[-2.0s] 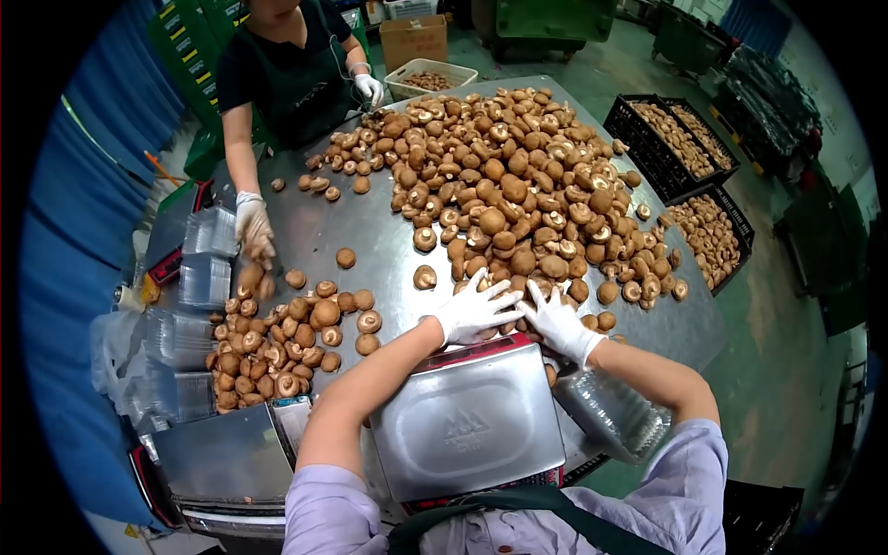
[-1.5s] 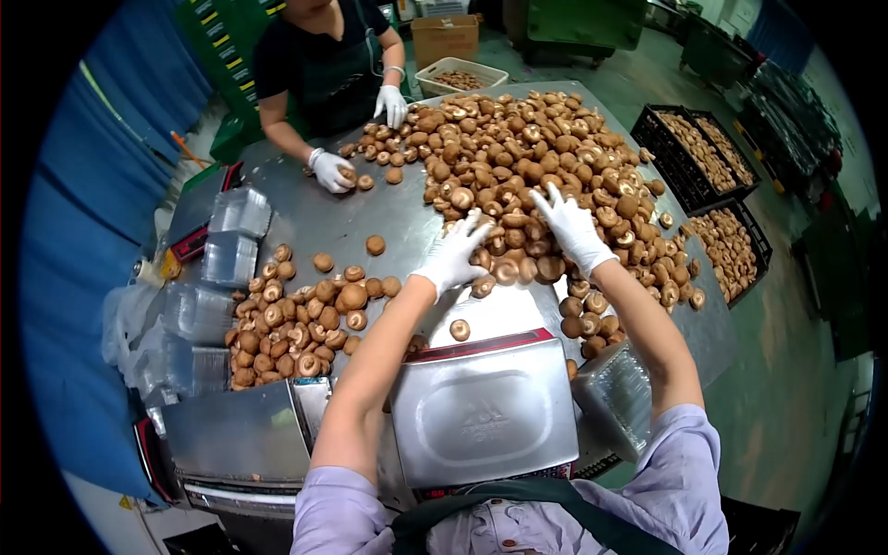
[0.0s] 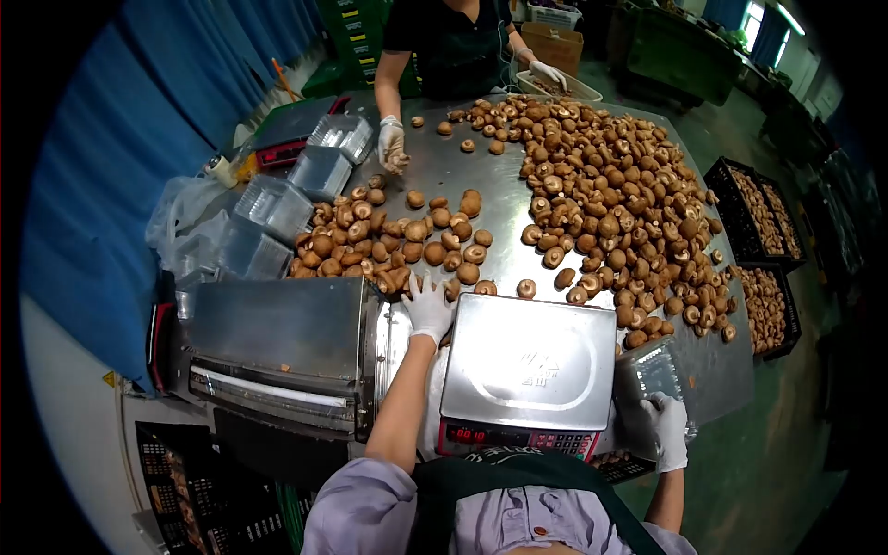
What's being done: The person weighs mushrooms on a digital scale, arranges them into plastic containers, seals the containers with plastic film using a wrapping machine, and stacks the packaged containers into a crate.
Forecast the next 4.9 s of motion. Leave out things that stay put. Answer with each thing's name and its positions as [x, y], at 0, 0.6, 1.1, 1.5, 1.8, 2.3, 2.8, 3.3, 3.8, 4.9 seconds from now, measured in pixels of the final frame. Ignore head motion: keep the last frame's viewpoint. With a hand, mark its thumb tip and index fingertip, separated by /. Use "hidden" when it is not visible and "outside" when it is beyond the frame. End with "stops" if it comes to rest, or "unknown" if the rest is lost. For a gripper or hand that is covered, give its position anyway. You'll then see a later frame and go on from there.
clear plastic container: [652, 388] [647, 347] [523, 372] stops
handful of brown mushrooms: hidden hidden [446, 260] [446, 260] [444, 266] [444, 287] [434, 284] [434, 252] [529, 348] [534, 373]
large brown mushroom: hidden hidden hidden hidden hidden hidden hidden hidden [543, 362] [566, 341]
brown mushroom: hidden hidden hidden hidden hidden hidden hidden hidden [512, 356] [482, 364]
left hand: [453, 301]/[440, 284] [411, 339]/[404, 334] [404, 293]/[418, 293] [395, 273]/[419, 275] [397, 278]/[420, 276] [397, 280]/[423, 274] [426, 281]/[418, 270] [432, 260]/[419, 232] [531, 379]/[534, 313] [503, 366]/[496, 333]
right hand: [642, 405]/[648, 401] [654, 382]/[657, 378] [521, 276]/[522, 267] [472, 178]/[476, 178] [435, 220]/[430, 220] [421, 241]/[409, 249] [418, 276]/[414, 246] [425, 249]/[426, 222] [531, 369]/[547, 328] [555, 349]/[563, 324]

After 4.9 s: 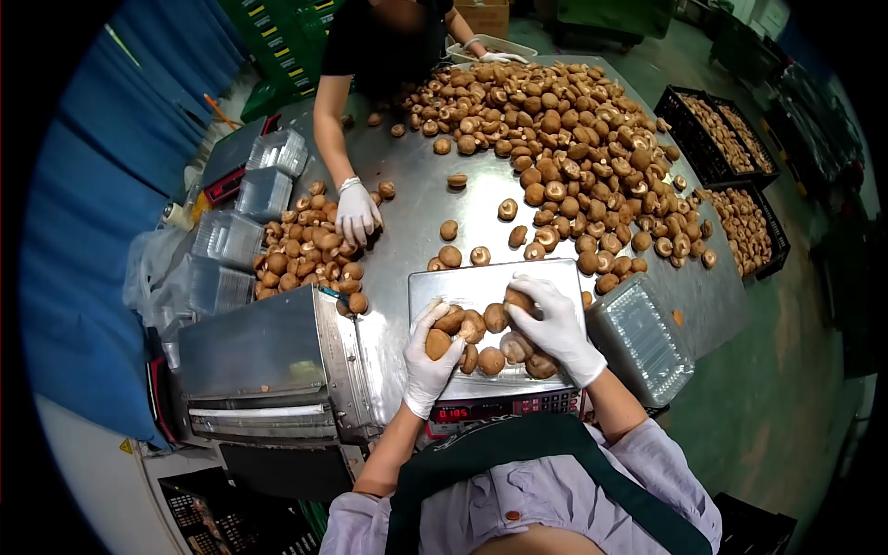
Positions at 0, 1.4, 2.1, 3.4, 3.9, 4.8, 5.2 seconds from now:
large brown mushroom: [520, 301] [558, 332] [543, 331] [628, 388] hidden hidden hidden
brown mushroom: [438, 343] [422, 325] [399, 307] hidden hidden hidden hidden
left hand: [461, 340]/[445, 308] [431, 323]/[425, 305] [407, 317]/[395, 289] [460, 341]/[446, 302] [456, 343]/[446, 306] [460, 339]/[443, 302] [449, 335]/[426, 295]
right hand: [510, 312]/[513, 285] [564, 330]/[568, 311] [572, 314]/[568, 301] [627, 407]/[625, 372] [629, 379]/[626, 353] [545, 240]/[546, 234] [553, 223]/[539, 231]

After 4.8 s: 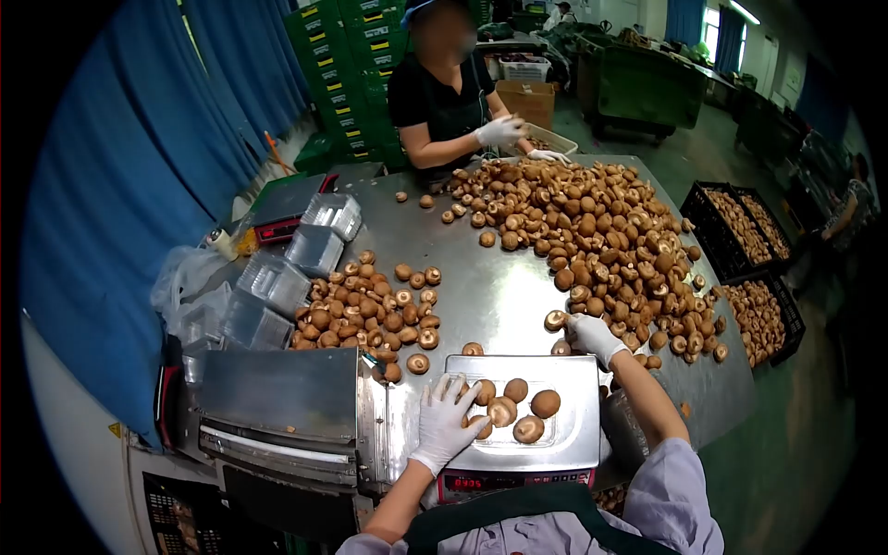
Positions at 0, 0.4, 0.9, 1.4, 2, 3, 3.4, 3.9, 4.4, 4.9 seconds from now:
clear plastic container: [508, 412] [508, 412] [508, 412] [508, 412] [508, 412] [508, 412] [508, 412] [494, 414] [409, 400] [261, 398]
handful of brown mushrooms: [505, 411] [505, 411] [505, 411] [505, 411] [505, 411] [505, 411] [505, 411] [492, 416] [400, 404] [257, 397]
round brown mushroom: [573, 333] [577, 337] [535, 415] [577, 405] [531, 407] [532, 406] [532, 406] [533, 405] [456, 388] [284, 390]
left hand: [487, 417]/[477, 384] [479, 412]/[464, 375] [532, 429]/[528, 393] [426, 391]/[427, 375] [391, 398]/[391, 386] [435, 434]/[419, 400] [434, 434]/[428, 409] [427, 411]/[429, 406] [345, 390]/[347, 389] [234, 387]/[236, 389]
right hand: [571, 336]/[573, 330] [582, 324]/[568, 330] [552, 407]/[539, 402] [578, 423]/[588, 394] [534, 425]/[532, 400] [571, 417]/[572, 402] [561, 417]/[562, 404] [558, 413]/[562, 415] [491, 393]/[497, 397] [310, 398]/[323, 402]

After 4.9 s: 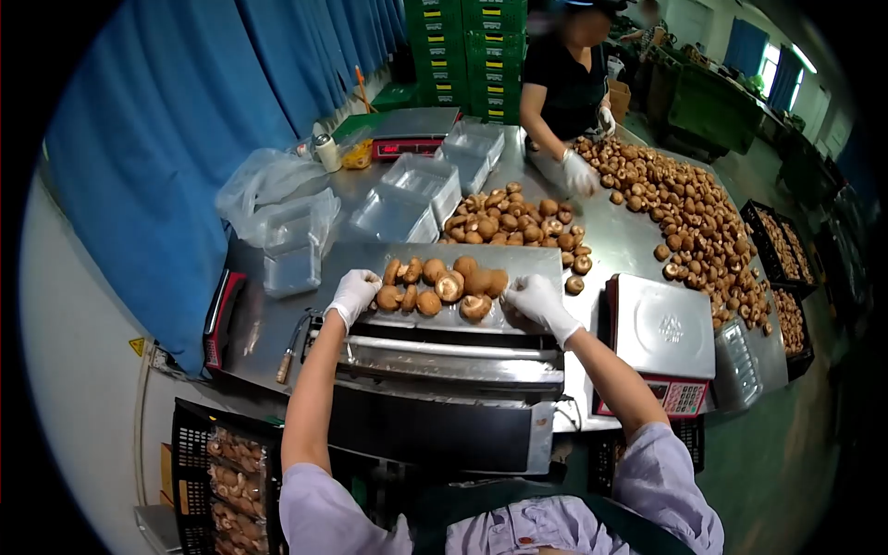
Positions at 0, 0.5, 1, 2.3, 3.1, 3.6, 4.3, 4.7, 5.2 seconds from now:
clear plastic container: [441, 290] [420, 294] [420, 294] [422, 295] [419, 434] [447, 449] [449, 493] [406, 492] [249, 481]
handful of brown mushrooms: [441, 287] [422, 291] [422, 291] [424, 293] [421, 433] [447, 451] [451, 499] [411, 497] [254, 484]
round brown mushroom: [479, 282] [457, 285] [457, 285] [459, 286] [463, 425] [501, 449] hidden hidden [245, 469]
sheet of clear plastic film: hidden [428, 349] [380, 358] [425, 301] [423, 431] [450, 443] [453, 486] [415, 481] [251, 476]
left hand: [380, 283]/[378, 287] [342, 349]/[362, 343] [235, 348]/[241, 339] [367, 280]/[366, 299] [348, 414]/[351, 425] [429, 465]/[437, 465] [434, 474]/[446, 471] [365, 482]/[368, 464] [216, 490]/[227, 488]
right hand: [505, 294]/[512, 301] [518, 351]/[505, 338] [565, 405]/[565, 410] [495, 288]/[499, 304] [508, 415]/[516, 412] [497, 433]/[479, 434] [446, 463]/[415, 499] [429, 480]/[417, 483] [385, 438]/[383, 438]

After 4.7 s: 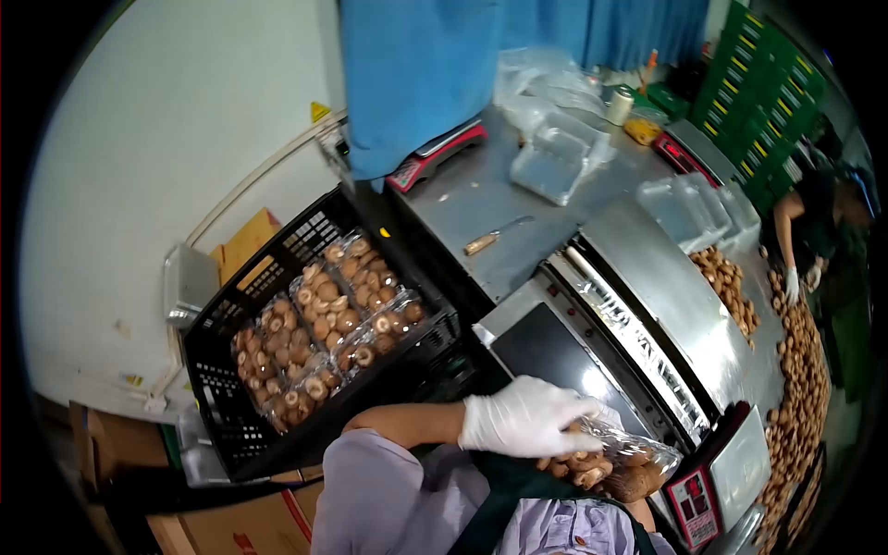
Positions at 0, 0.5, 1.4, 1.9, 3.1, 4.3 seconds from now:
clear plastic container: [604, 462] [410, 335] [326, 303] [325, 299] [325, 299] hidden
handful of brown mushrooms: [599, 468] [409, 341] [326, 303] [325, 299] [325, 299] hidden
sheet of clear plastic film: [610, 455] [410, 329] [326, 303] [325, 299] [325, 299] hidden
left hand: [591, 434]/[594, 417] [345, 314]/[355, 318] [329, 297]/[336, 300] [303, 378]/[300, 376] [350, 295]/[354, 313] [705, 448]/[703, 447]
right hand: [590, 455]/[569, 450] [552, 385]/[547, 383] [553, 386]/[547, 384] [553, 384]/[548, 382] [553, 386]/[548, 383] [727, 544]/[727, 545]

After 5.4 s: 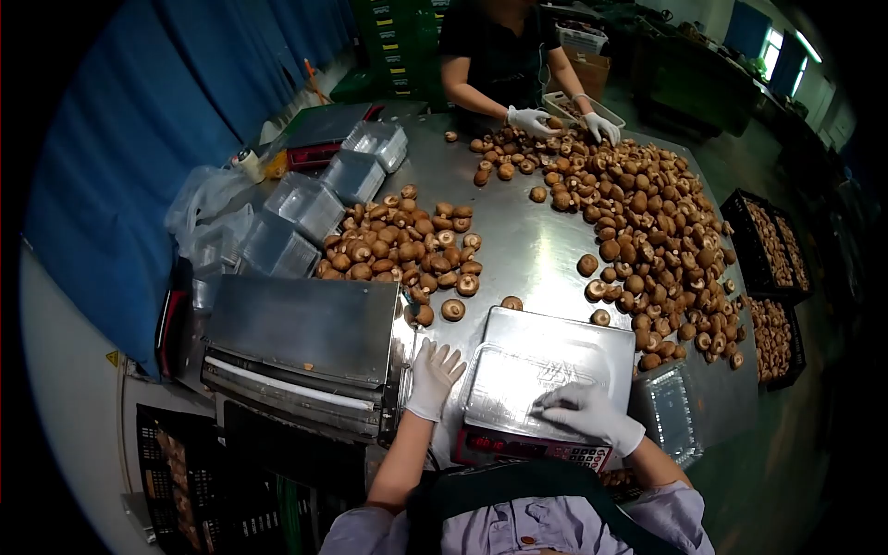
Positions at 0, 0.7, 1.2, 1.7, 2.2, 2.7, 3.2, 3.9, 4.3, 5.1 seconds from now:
handful of brown mushrooms: [441, 264] [443, 257] [440, 272] [442, 284] [485, 297] [542, 390] [529, 390] [544, 382] stops
left hand: [427, 342]/[436, 343] [417, 291]/[433, 276] [411, 290]/[436, 273] [411, 286]/[444, 279] [442, 303]/[488, 284] [508, 385]/[560, 383] [500, 382]/[560, 385] [526, 409]/[554, 422] [513, 422]/[534, 429] [477, 395]/[468, 366]
right hand: [544, 416]/[544, 403] [463, 197]/[456, 198] [420, 226]/[408, 234] [430, 271]/[417, 259] [495, 306]/[476, 270] [559, 407]/[547, 369] [539, 389]/[526, 361] [601, 399]/[603, 374] [595, 419]/[604, 396] [547, 424]/[555, 399]

